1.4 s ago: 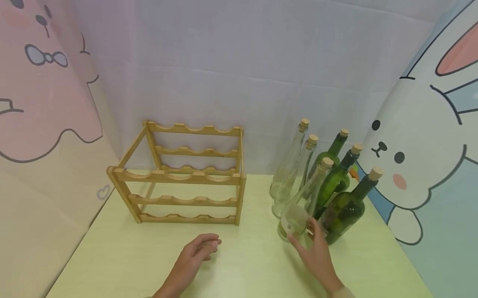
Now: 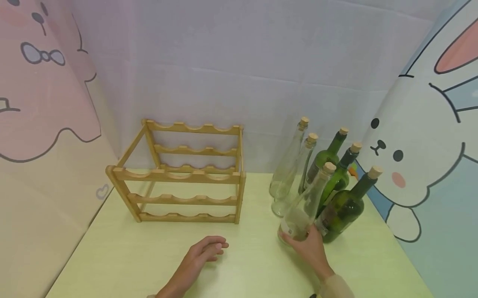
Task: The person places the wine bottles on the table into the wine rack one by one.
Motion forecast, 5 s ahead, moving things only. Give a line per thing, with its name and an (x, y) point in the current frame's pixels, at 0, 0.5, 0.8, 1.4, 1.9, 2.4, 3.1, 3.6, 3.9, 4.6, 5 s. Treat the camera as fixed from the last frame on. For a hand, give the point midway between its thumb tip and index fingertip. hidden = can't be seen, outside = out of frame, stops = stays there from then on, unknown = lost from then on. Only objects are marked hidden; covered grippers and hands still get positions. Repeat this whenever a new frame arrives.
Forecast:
clear glass wine bottle with white label: (305, 210) (311, 216) (311, 217) (293, 219) (287, 225) (280, 226) (271, 232) (264, 239) (263, 239) (261, 243) (260, 244)
right hand: (289, 227) (294, 235) (296, 238) (297, 235) (301, 238) (303, 237) (301, 238) (300, 239) (298, 238) (295, 242) (294, 241)

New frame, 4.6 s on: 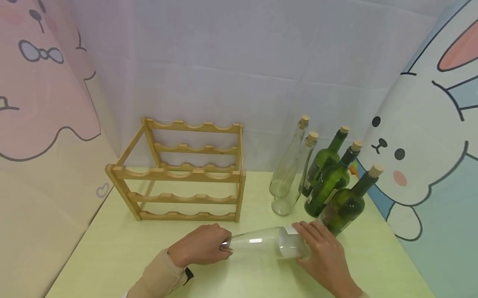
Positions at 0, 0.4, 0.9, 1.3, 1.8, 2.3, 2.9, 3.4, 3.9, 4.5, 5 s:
clear glass wine bottle with white label: (261, 243) (260, 243) (253, 241) (249, 241) (237, 236) (226, 232) (209, 232) (203, 233) (196, 231) (188, 230) (180, 228)
left hand: (225, 253) (221, 252) (211, 249) (207, 250) (196, 245) (183, 243) (166, 246) (160, 248) (154, 250) (148, 253) (133, 255)
right hand: (295, 241) (294, 240) (286, 242) (285, 238) (286, 232) (288, 207) (265, 185) (249, 160) (239, 155) stops

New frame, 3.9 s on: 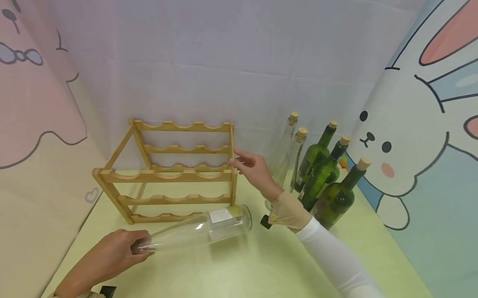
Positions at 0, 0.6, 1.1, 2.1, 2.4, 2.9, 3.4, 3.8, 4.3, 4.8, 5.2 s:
clear glass wine bottle with white label: (190, 232) (182, 232) (173, 230) (168, 223) (168, 220) (168, 221) (171, 225) (171, 225) (180, 220) (186, 221) (188, 222)
left hand: (146, 253) (140, 257) (126, 259) (118, 259) (122, 256) (124, 262) (130, 274) (131, 270) (147, 266) (157, 275) (164, 277)

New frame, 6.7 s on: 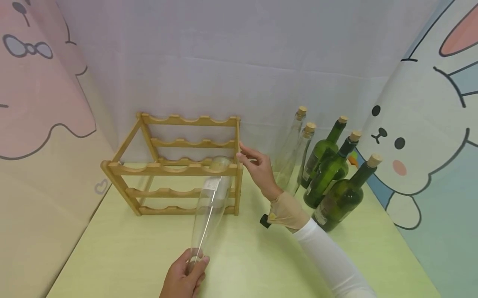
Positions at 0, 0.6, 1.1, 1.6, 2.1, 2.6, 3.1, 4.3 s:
clear glass wine bottle with white label: (209, 211) (214, 205) (215, 197) (215, 194) (215, 194) (217, 184) (218, 176) (217, 170)
left hand: (208, 258) (217, 246) (219, 237) (218, 238) (216, 244) (218, 230) (220, 215) (222, 203)

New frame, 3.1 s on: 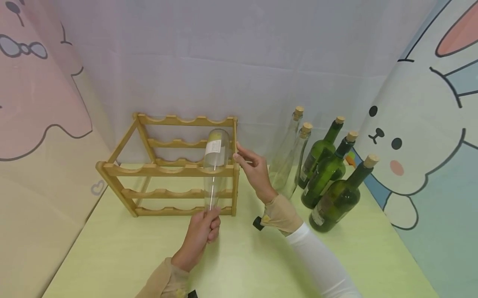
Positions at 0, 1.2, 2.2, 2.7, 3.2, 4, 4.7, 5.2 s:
left hand: (217, 215) (218, 204) (219, 200) (220, 204) (220, 206) (222, 204) (196, 211) (176, 206)
right hand: (236, 149) (235, 149) (235, 150) (236, 150) (236, 150) (235, 149) (259, 206) (327, 224)

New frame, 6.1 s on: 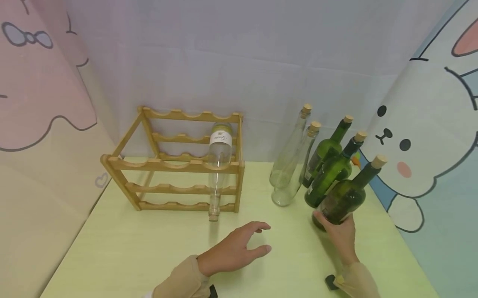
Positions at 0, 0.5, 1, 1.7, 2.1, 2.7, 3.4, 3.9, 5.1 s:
dark green wine bottle with cork and label: (347, 196) (344, 201) (341, 208) (322, 213) (309, 221) (301, 233) (294, 244) (287, 245) (287, 237)
left hand: (271, 237) (264, 241) (258, 238) (251, 239) (251, 239) (253, 232) (260, 234) (274, 256) (266, 255)
right hand: (327, 207) (324, 213) (321, 223) (322, 228) (320, 230) (319, 233) stops

